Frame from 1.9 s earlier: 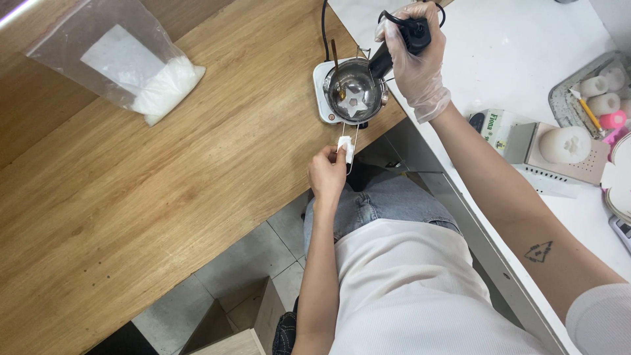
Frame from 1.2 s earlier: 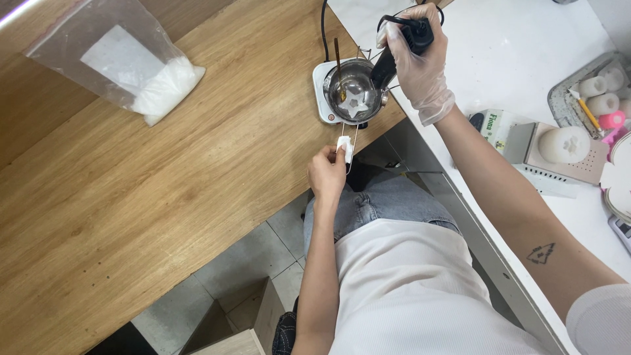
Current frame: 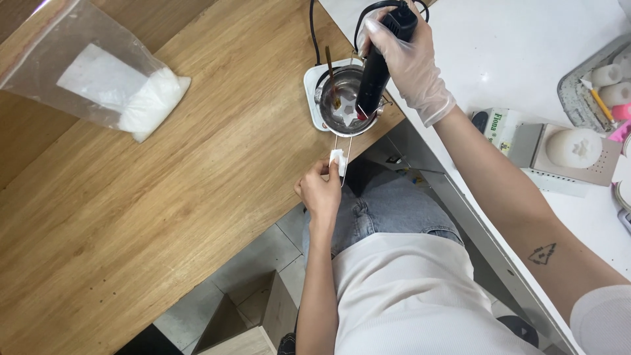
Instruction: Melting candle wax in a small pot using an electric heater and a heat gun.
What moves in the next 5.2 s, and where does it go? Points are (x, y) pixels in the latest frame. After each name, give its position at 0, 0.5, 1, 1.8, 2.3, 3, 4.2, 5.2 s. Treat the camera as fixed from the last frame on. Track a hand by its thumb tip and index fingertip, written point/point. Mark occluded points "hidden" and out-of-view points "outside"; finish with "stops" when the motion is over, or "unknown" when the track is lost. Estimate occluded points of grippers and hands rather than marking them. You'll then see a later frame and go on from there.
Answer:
black heat gun with red nozzle: (381, 61) (394, 59) (404, 65) (404, 82) (402, 84) (397, 83) (401, 81) (398, 86)
right hand: (370, 29)/(374, 30) (389, 23)/(386, 30) (407, 28)/(403, 31) (430, 57)/(423, 58) (428, 70)/(423, 66) (423, 69)/(420, 66) (430, 66)/(429, 62) (427, 65)/(420, 62)

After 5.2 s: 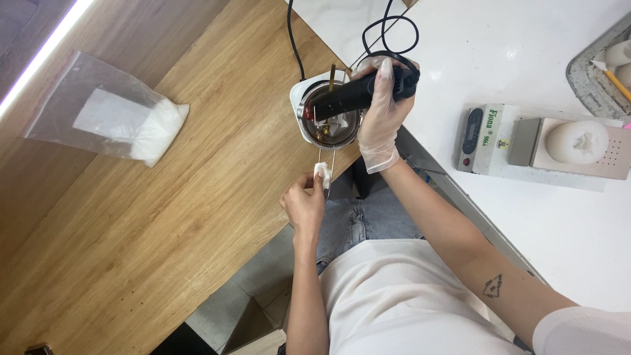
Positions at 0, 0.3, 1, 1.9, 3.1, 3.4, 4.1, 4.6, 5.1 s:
black heat gun with red nozzle: (359, 94) (357, 90) (342, 100) (346, 120) (341, 141) (334, 139) (363, 143) (373, 129) (363, 77)
right hand: (383, 69)/(379, 66) (374, 57)/(366, 58) (340, 73)/(341, 74) (336, 103)/(346, 98) (334, 127)/(343, 120) (326, 122)/(335, 116) (365, 125)/(374, 121) (383, 104)/(391, 101) (381, 43)/(385, 42)

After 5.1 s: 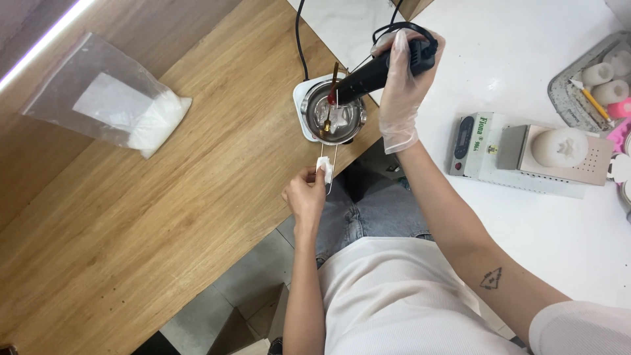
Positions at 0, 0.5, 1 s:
black heat gun with red nozzle: (380, 72) (396, 77) (428, 72)
right hand: (400, 41)/(402, 41) (424, 36)/(429, 39) (485, 83)/(463, 79)

